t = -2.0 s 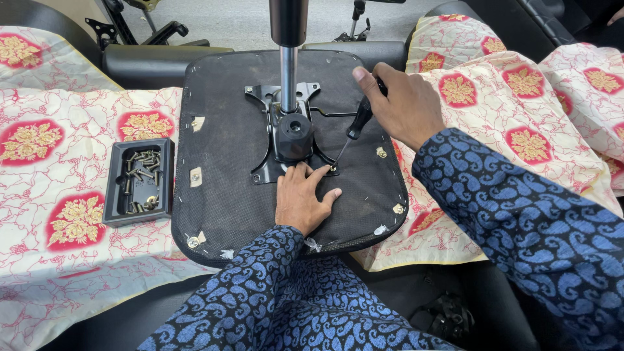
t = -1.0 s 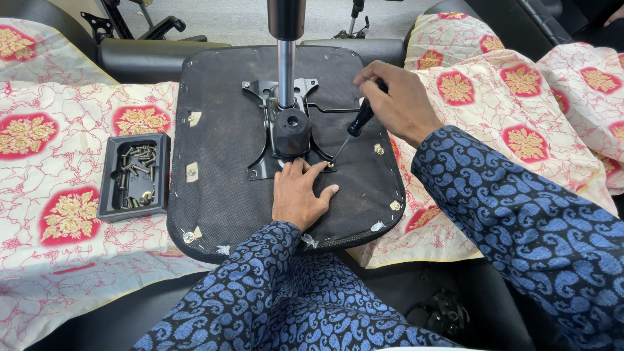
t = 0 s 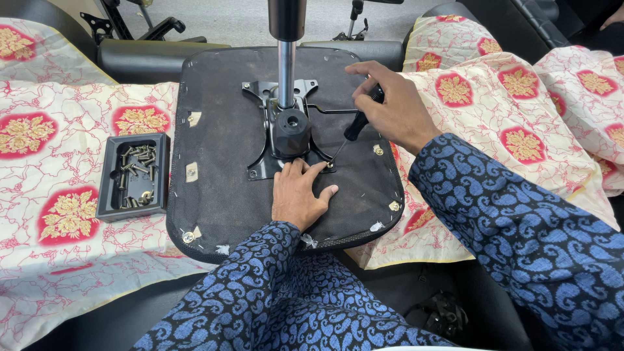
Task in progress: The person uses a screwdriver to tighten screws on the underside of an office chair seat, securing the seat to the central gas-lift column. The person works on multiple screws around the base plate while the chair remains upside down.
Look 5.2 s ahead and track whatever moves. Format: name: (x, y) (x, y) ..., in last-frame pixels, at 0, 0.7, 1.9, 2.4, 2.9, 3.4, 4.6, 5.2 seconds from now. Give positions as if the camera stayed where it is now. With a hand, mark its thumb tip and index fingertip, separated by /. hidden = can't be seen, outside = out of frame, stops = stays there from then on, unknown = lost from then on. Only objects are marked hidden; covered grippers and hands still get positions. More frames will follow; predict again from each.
black-handled screwdriver: (358, 123) (360, 123) (364, 125) (360, 125) (361, 127) (363, 130) (369, 135) (357, 124)
brass-coloured screw: (331, 166) (330, 164) (330, 160) (328, 161) (329, 163) (330, 162) (330, 159) (326, 151)
right hand: (359, 97)/(350, 70) (356, 86)/(359, 85) (363, 98)/(357, 88) (361, 117)/(353, 66) (361, 106)/(357, 78) (363, 104)/(357, 86) (375, 112)/(373, 90) (358, 103)/(355, 75)

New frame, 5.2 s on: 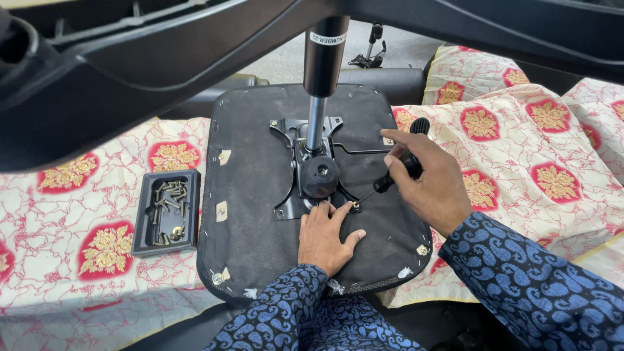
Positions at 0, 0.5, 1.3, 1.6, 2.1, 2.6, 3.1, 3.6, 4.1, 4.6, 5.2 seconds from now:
black-handled screwdriver: (388, 179) (397, 185) (399, 185) (398, 186) (400, 188) (394, 185) stops
right hand: (389, 159)/(386, 131) (405, 164)/(402, 140) (413, 179)/(402, 149) (407, 158)/(404, 147) (410, 157)/(409, 148) (396, 157)/(394, 144) (395, 175)/(388, 133) (396, 173)/(393, 124) (398, 166)/(387, 129) (392, 164)/(388, 128) (393, 159)/(389, 127)

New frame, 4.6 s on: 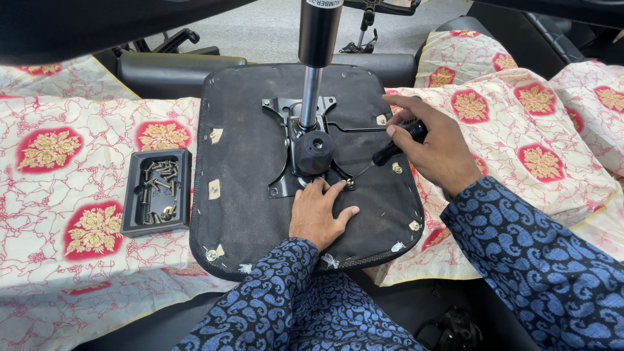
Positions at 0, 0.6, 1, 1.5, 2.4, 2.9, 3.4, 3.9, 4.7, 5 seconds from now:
black-handled screwdriver: (387, 152) (387, 152) (387, 152) (386, 153) (382, 151) (382, 149) (383, 150) (384, 151) (373, 155) (390, 158)
right hand: (390, 132)/(385, 97) (391, 127)/(387, 95) (392, 122)/(386, 103) (381, 124)/(381, 111) (389, 145)/(379, 95) (393, 144)/(382, 87) (394, 134)/(386, 92) (391, 131)/(386, 93) (378, 141)/(373, 125) (413, 141)/(412, 135)

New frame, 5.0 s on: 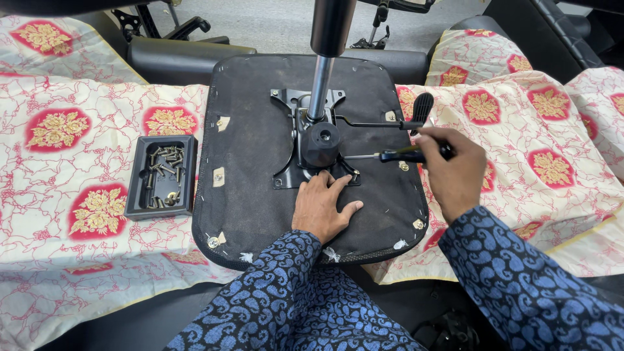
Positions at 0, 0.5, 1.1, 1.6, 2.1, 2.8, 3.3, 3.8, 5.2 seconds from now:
black-handled screwdriver: (398, 155) (405, 163) (383, 147) (383, 147) (383, 147) (383, 147) (383, 147) (383, 147) (326, 60)
brass-coloured screw: (355, 176) (355, 176) (352, 174) (352, 174) (335, 170) (199, 166) hidden hidden hidden
left hand: (361, 205)/(348, 177) (362, 204)/(348, 176) (360, 205)/(341, 170) (360, 206)/(340, 171) (348, 195)/(336, 178) (219, 221)/(208, 211) (213, 227)/(198, 215) (284, 187)/(274, 172) (285, 128)/(271, 96)
right hand: (422, 138)/(421, 132) (414, 177)/(421, 170) (353, 171)/(361, 166) (355, 175)/(355, 167) (336, 168)/(340, 163) (201, 171)/(199, 163) (194, 176)/(190, 168) (359, 155)/(354, 148) (349, 47)/(357, 28)

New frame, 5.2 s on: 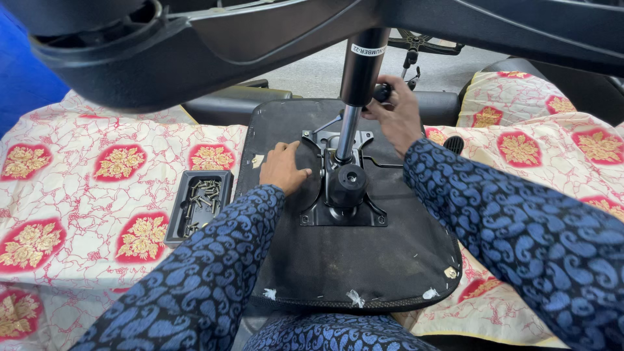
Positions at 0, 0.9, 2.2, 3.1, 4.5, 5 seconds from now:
black-handled screwdriver: (346, 113) (329, 111) (319, 99) stops
left hand: (308, 172)/(296, 143) (311, 184)/(305, 138) (306, 179)/(300, 133) stops
right hand: (368, 100)/(376, 83) (349, 101)/(351, 94) (328, 66)/(331, 71) (326, 65)/(330, 66) (325, 67)/(330, 64) (328, 68)/(334, 69)

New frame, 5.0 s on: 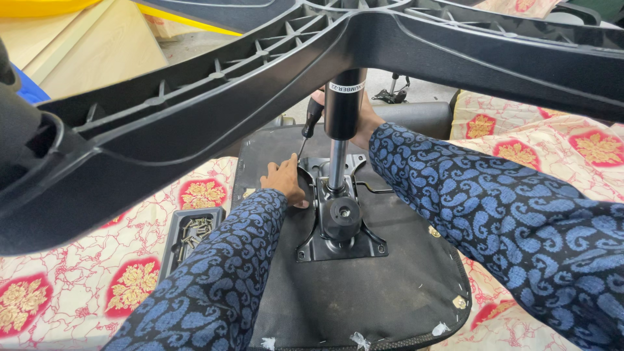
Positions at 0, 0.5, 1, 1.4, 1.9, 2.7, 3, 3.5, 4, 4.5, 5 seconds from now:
right hand: (316, 95)/(322, 94) (318, 90)/(323, 94) (321, 91)/(323, 93) (317, 94)/(321, 92) (319, 91)/(323, 95) (318, 96)/(320, 97) (331, 94)/(321, 97) (322, 90)/(319, 96) (327, 85)/(323, 93) stops

